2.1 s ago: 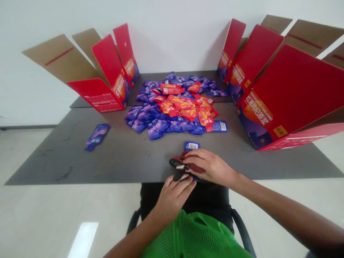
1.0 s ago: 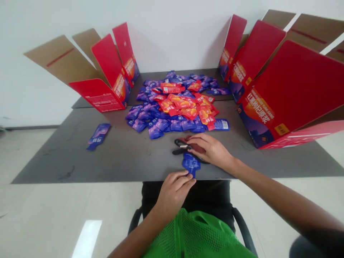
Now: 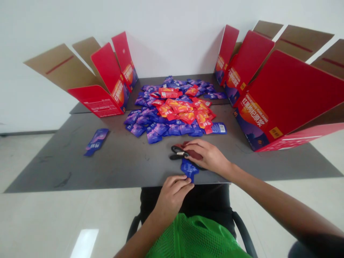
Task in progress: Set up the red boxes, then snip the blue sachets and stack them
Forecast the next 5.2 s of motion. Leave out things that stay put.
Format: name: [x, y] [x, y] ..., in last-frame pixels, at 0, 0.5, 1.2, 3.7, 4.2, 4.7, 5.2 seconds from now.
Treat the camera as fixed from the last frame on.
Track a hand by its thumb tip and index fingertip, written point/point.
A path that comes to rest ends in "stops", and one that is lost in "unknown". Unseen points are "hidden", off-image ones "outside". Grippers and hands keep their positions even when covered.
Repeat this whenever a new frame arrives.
dark red and black hand tool: [189, 156] [188, 159] [186, 149] hidden [225, 150] stops
blue sachet: [190, 165] [189, 167] [189, 163] [95, 139] stops
left hand: [190, 190]/[196, 185] [190, 190]/[195, 186] [189, 189]/[194, 185] [81, 138]/[80, 137] [91, 142]/[91, 142] [164, 141]/[163, 137] [164, 138]/[162, 128]

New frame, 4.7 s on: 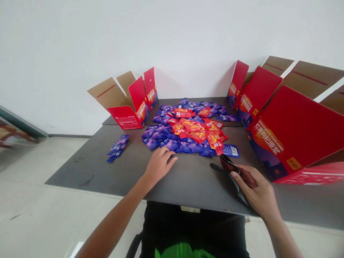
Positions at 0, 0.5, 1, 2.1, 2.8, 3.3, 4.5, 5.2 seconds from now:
dark red and black hand tool: [236, 178] [237, 176] [236, 177] [235, 175] [199, 171] [195, 184] [197, 169] [193, 176]
blue sachet: [169, 145] [170, 145] [168, 144] [200, 186] [197, 187] [197, 189] [198, 187] [197, 190]
left hand: [175, 157]/[174, 153] [174, 154]/[174, 144] [172, 149]/[174, 144] [197, 213]/[200, 195] [192, 215]/[200, 207] [192, 215]/[201, 208] [192, 214]/[200, 207] [191, 212]/[200, 208]
right hand: [233, 174]/[234, 167] [233, 174]/[234, 167] [233, 174]/[233, 166] [232, 173]/[234, 166] [198, 173]/[194, 166] [195, 184]/[191, 177] [195, 171]/[192, 164] [192, 180]/[188, 171]

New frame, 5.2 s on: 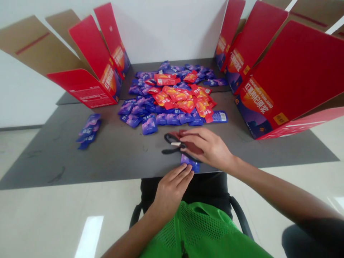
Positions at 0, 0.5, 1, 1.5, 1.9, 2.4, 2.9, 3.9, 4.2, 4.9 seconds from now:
dark red and black hand tool: [185, 147] [187, 149] [188, 146] [188, 140] [186, 142] [185, 158] [216, 137] [235, 147] [231, 146] [193, 136]
blue sachet: [190, 159] [190, 159] [191, 159] [190, 158] [190, 157] [191, 152] [191, 155] [201, 145] [192, 150] [190, 152]
left hand: [186, 179]/[193, 174] [186, 180]/[193, 174] [186, 179]/[194, 174] [186, 179]/[194, 173] [185, 179]/[194, 172] [185, 179]/[193, 174] [193, 159]/[192, 153] [202, 150]/[206, 149] [191, 175]/[194, 165] [193, 177]/[196, 171]
right hand: [185, 151]/[180, 142] [188, 154]/[182, 144] [188, 151]/[183, 141] [187, 146]/[183, 137] [185, 143]/[181, 137] [185, 159]/[179, 153] [213, 139]/[214, 128] [231, 145]/[234, 138] [228, 145]/[231, 138] [192, 139]/[189, 132]

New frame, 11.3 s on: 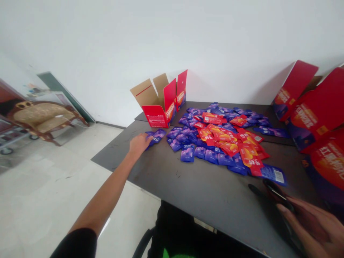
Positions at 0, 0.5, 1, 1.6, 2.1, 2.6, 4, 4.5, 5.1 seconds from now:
dark red and black hand tool: hidden [287, 214] [291, 215] [290, 216] [210, 222] [214, 204] [221, 176] [218, 176] [210, 190]
blue sachet: [188, 153] [188, 153] [189, 156] [210, 203] [212, 201] [213, 205] [212, 203] [211, 204] [210, 207]
left hand: [152, 137]/[149, 137] [170, 149]/[168, 144] [192, 169]/[193, 159] [205, 227]/[212, 214] [203, 230]/[210, 228] [201, 235]/[212, 228] stops

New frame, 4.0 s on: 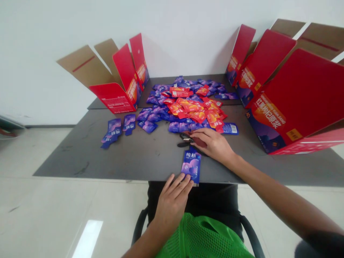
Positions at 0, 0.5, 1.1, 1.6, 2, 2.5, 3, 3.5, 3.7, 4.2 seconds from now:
dark red and black hand tool: [195, 141] [193, 141] [188, 155] [190, 152] [189, 147] [185, 170] [211, 147] [235, 155] [235, 154] hidden
blue sachet: [191, 166] [191, 166] [190, 169] [190, 168] [191, 167] [192, 165] [191, 166] [187, 165] [147, 130] [127, 122]
left hand: [186, 192]/[195, 182] [186, 191]/[195, 182] [187, 191]/[195, 183] [187, 191]/[195, 183] [187, 191]/[195, 181] [187, 191]/[194, 184] [198, 187]/[197, 173] [181, 181]/[188, 169] [139, 147]/[143, 136] [126, 124]/[131, 117]
right hand: [193, 144]/[190, 137] [190, 145]/[188, 138] [187, 158]/[183, 149] [190, 154]/[185, 145] [188, 149]/[185, 142] [185, 172]/[179, 165] [210, 149]/[209, 139] [235, 157]/[236, 147] [233, 156]/[234, 146] unknown

